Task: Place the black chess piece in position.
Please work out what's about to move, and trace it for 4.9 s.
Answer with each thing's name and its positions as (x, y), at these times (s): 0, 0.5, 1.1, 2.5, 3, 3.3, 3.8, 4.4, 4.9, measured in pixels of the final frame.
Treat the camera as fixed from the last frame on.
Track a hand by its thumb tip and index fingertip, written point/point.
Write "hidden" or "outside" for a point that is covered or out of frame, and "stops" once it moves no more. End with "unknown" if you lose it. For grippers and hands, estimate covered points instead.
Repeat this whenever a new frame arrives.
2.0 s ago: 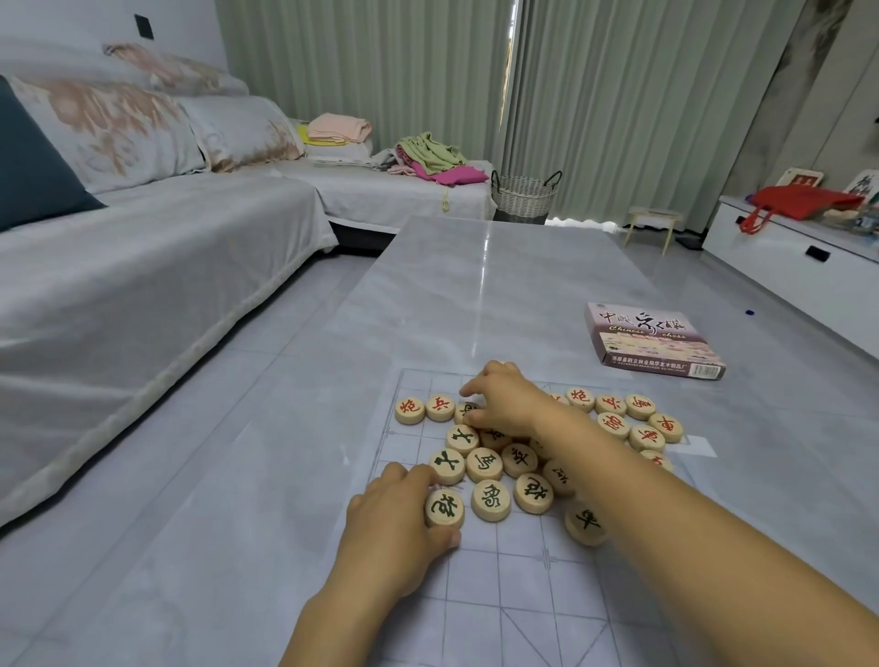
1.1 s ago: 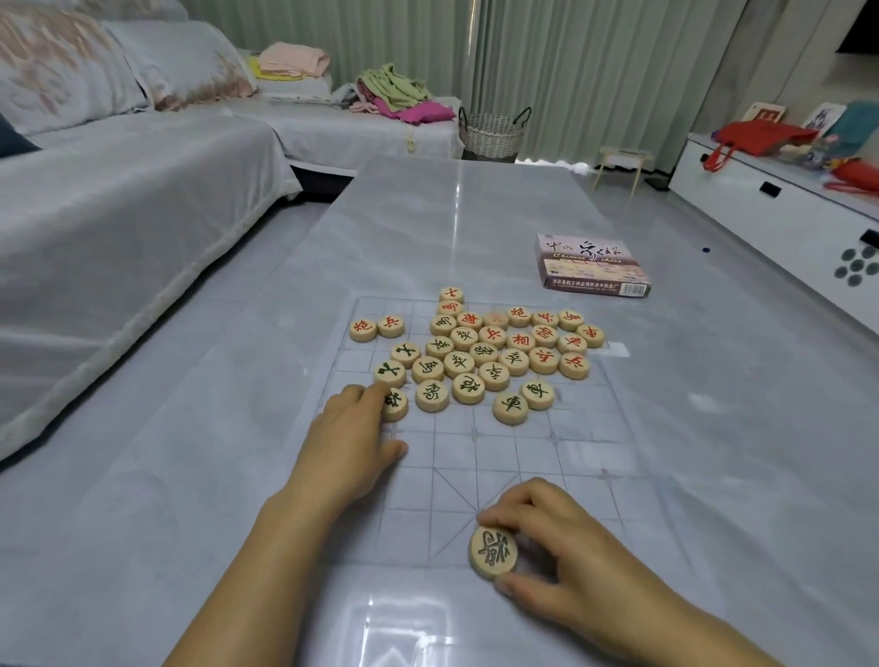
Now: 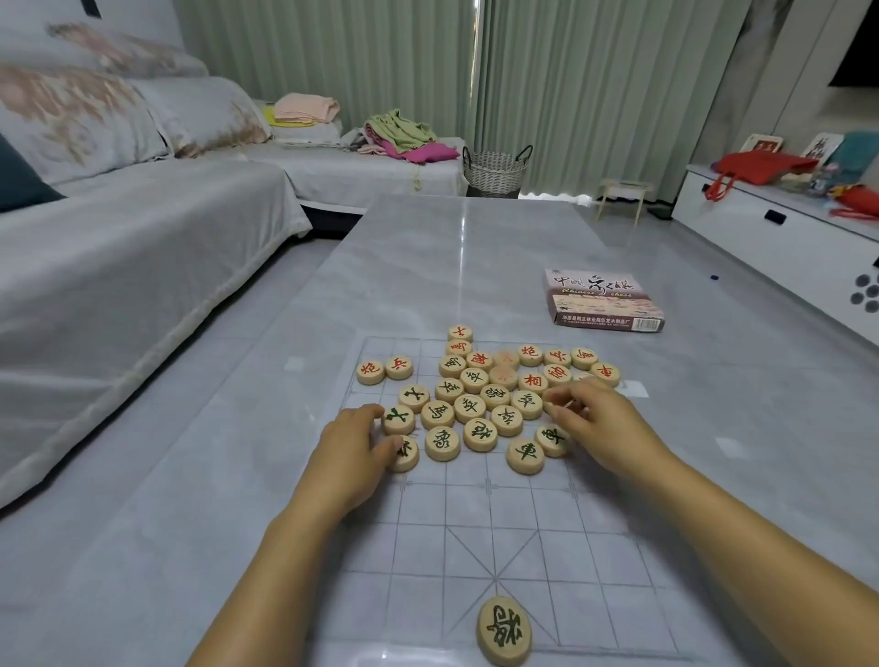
black advisor chess piece: (398, 419) (398, 419) (398, 419) (427, 621) (440, 624) (438, 622) stops
black advisor chess piece: (413, 397) (413, 397) (409, 395) (591, 585) (582, 616) (566, 628) (568, 635) (564, 622) (564, 622)
left hand: (398, 429)/(383, 398) (382, 420)/(379, 394) (380, 422)/(383, 399) (443, 642)/(447, 581) (455, 660)/(475, 610) outside/(459, 601) (459, 658)/(455, 605) (457, 590)/(445, 558) (395, 475)/(377, 470)
right hand: (547, 403)/(540, 392) (465, 378)/(472, 369) (408, 398)/(401, 382) (563, 603)/(572, 542) (567, 641)/(557, 567) (552, 660)/(544, 587) outside/(554, 616) (570, 607)/(560, 579) (582, 554)/(572, 564)

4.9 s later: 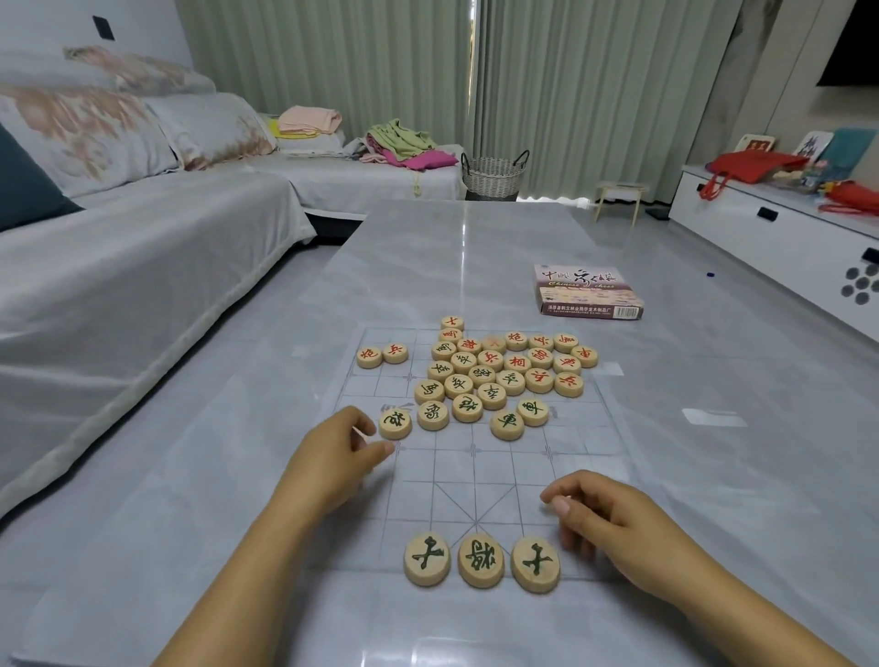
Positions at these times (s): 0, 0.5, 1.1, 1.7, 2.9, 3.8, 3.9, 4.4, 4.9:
black elephant chess piece: (433, 414) (433, 414) (433, 414) (433, 414) (433, 414) (433, 414) (433, 414) (433, 414) (414, 466)
black elephant chess piece: (482, 375) (482, 375) (478, 375) (492, 350) (549, 468) stops
black horse chess piece: (430, 392) (430, 392) (430, 392) (430, 392) (430, 392) (416, 402) (415, 403) (406, 409) (404, 411)
black soldier chess piece: (459, 385) (459, 385) (459, 385) (459, 385) (459, 385) (439, 407) (442, 414) (442, 426) (442, 426)
left hand: (390, 438)/(373, 435) (414, 431)/(394, 388) (403, 425)/(394, 394) (399, 429)/(391, 392) (415, 364)/(423, 348) (426, 409)/(451, 389) (427, 416)/(454, 391) (417, 394)/(420, 377) (437, 470)/(416, 446)
right hand: (550, 498)/(541, 506) (491, 361)/(494, 354) (477, 368)/(483, 370) (483, 353)/(498, 347) (531, 479)/(537, 449) stops

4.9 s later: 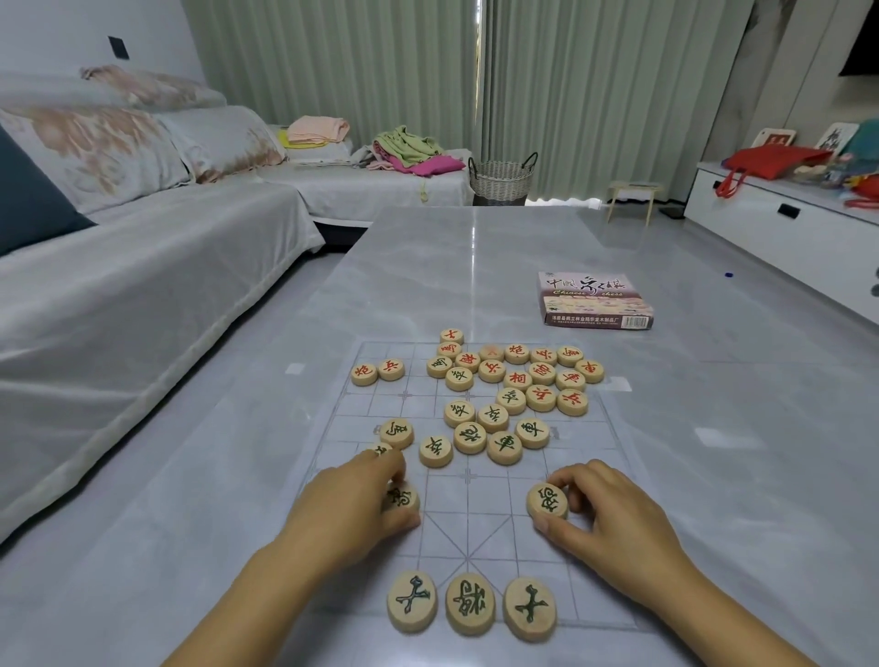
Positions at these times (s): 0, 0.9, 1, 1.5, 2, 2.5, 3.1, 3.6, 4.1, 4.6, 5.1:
black elephant chess piece: (401, 499) (333, 616) (334, 616) (346, 606) (349, 599) stops
black elephant chess piece: (547, 502) (594, 595) (592, 596) (592, 601) (592, 612) stops
black cannon chess piece: (380, 451) (380, 451) (380, 451) (380, 451) (380, 451) (380, 451) (379, 459) (383, 463) (378, 475) (298, 459) (335, 505)
black chariot chess piece: (533, 432) (533, 432) (533, 432) (533, 432) (533, 432) (533, 432) (537, 438) (544, 452) (544, 451) stops
left hand: (428, 502)/(406, 474) (345, 618)/(366, 567) (345, 623)/(364, 566) (353, 624)/(366, 569) (352, 626)/(367, 568) (336, 488)/(336, 474) (385, 466)/(378, 413) (377, 468)/(374, 444) (376, 479)/(384, 440) (311, 473)/(308, 442) (337, 523)/(347, 474)
right hand: (528, 511)/(539, 483) (575, 630)/(568, 568) (570, 630)/(574, 588) (568, 636)/(572, 580) (570, 661)/(583, 601) (587, 495)/(582, 492) (531, 450)/(518, 417) (529, 456)/(522, 432) (528, 454)/(525, 431) (533, 457)/(524, 422) (527, 454)/(524, 425)

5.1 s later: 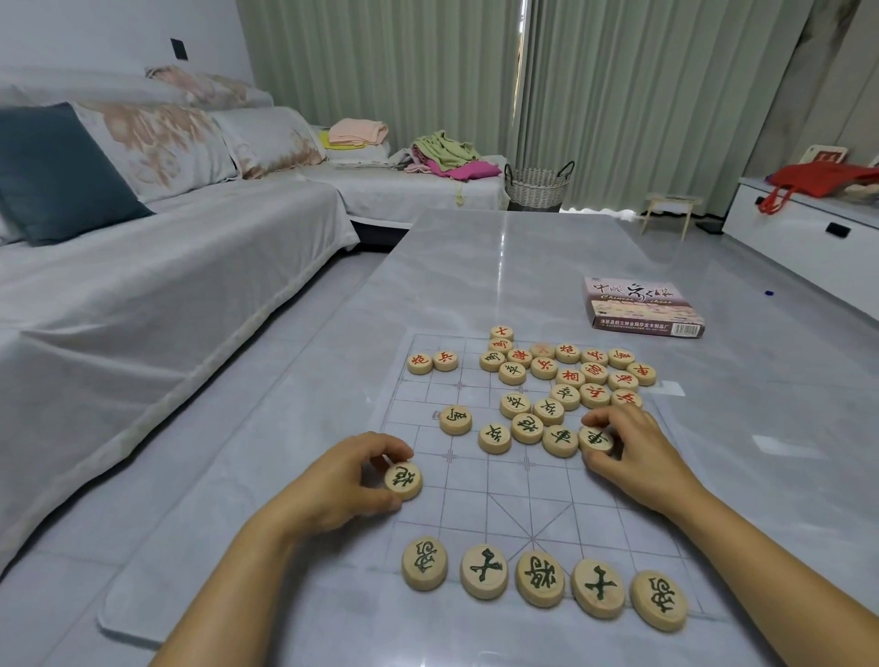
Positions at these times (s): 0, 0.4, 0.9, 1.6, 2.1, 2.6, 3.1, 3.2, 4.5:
black cannon chess piece: (527, 428) (527, 428) (527, 427) (664, 505) (668, 509) stops
black chariot chess piece: (596, 440) (597, 438) (598, 439) (600, 439) (600, 439) (600, 439) (598, 439) (595, 438) (591, 473)
black chariot chess piece: (560, 440) (560, 440) (560, 440) (560, 440) (560, 440) (560, 440) (560, 440) (563, 441) (551, 474)
left hand: (406, 495)/(416, 450) (411, 497)/(407, 460) (408, 503)/(407, 461) (404, 505)/(404, 461) (408, 498)/(408, 462) (415, 498)/(410, 453) (429, 506)/(408, 453) (425, 505)/(408, 451) (408, 412)/(396, 441)
right hand: (584, 447)/(580, 419) (587, 441)/(582, 410) (511, 427)/(523, 402) (654, 517)/(643, 474) (655, 527)/(647, 485) (653, 497)/(647, 470) (573, 454)/(562, 399) (560, 457)/(548, 407) (480, 353)/(488, 343)

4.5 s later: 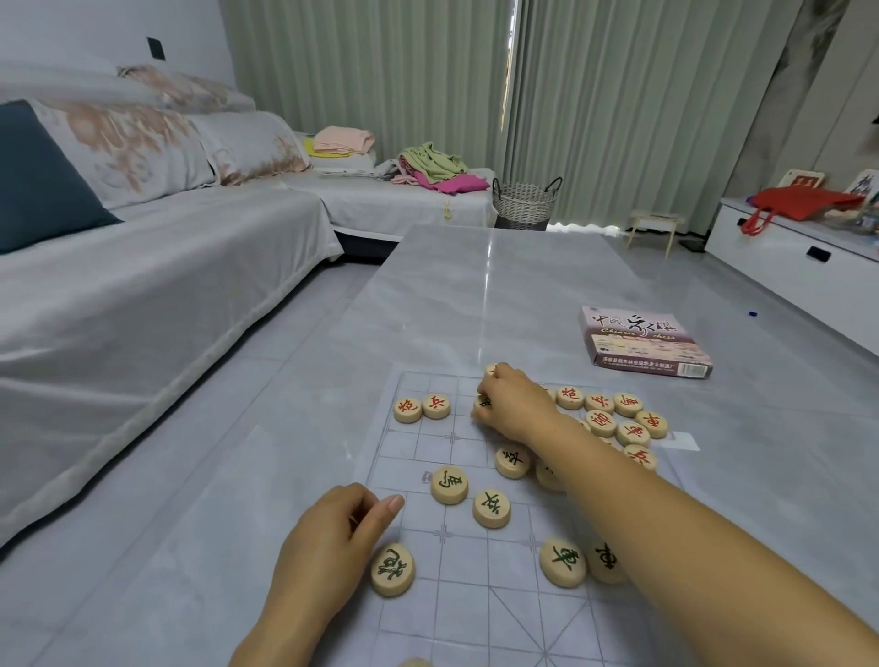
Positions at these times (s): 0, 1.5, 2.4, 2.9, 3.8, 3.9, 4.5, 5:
black horse chess piece: (449, 484) outside outside outside outside outside outside outside
black horse chess piece: (483, 407) outside outside outside stops
black chariot chess piece: (607, 561) (607, 561) (607, 561) (607, 561) (607, 561) (607, 561) (607, 561) (746, 586)
left hand: (393, 487)/(378, 521) outside outside/(373, 637) outside/(355, 664) outside/(366, 663) outside/(365, 663) outside/(361, 612) (390, 608)/(388, 585)
right hand: (474, 400)/(483, 386) outside outside outside outside outside (674, 601)/(660, 567) (721, 589)/(708, 542)

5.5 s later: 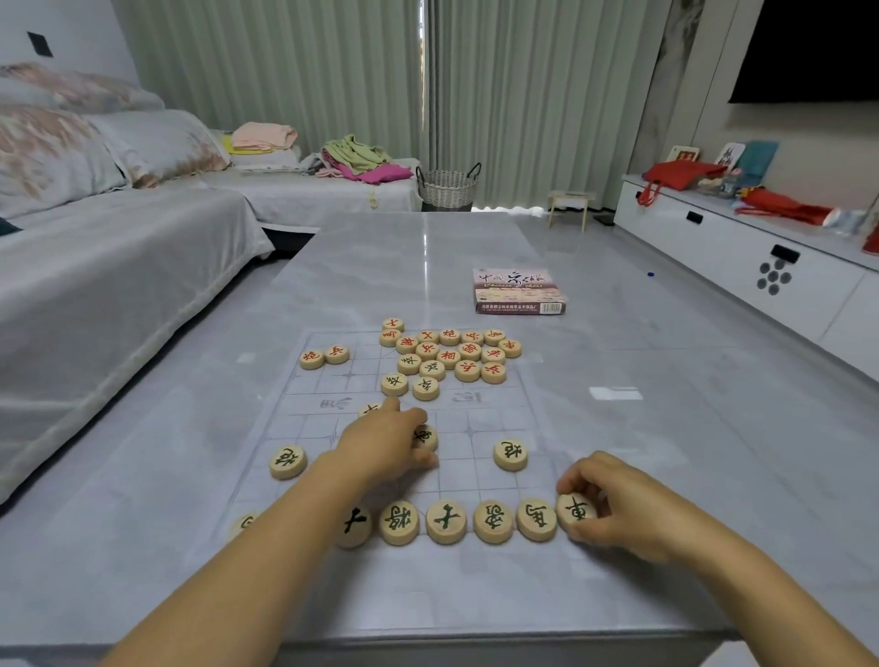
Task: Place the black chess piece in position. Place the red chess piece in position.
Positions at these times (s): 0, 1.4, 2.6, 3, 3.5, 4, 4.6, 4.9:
black chariot chess piece: (424, 439) (205, 533) (203, 538) (202, 537) (206, 538) (206, 538) hidden hidden
black soldier chess piece: (371, 411) (371, 411) (371, 411) (371, 411) (371, 411) (371, 411) (479, 362) (544, 417)
left hand: (438, 450)/(424, 414) (222, 559)/(208, 505) (207, 559)/(219, 513) (211, 564)/(223, 512) (227, 474)/(220, 428) (294, 431)/(276, 411) (307, 417)/(296, 396) (329, 419)/(321, 395)
right hand: (559, 522)/(552, 491) (574, 577)/(542, 498) (568, 545)/(562, 504) (558, 572)/(560, 506) (558, 515)/(564, 490) (466, 415)/(453, 404) (467, 373)/(473, 360) (536, 429)/(536, 405)

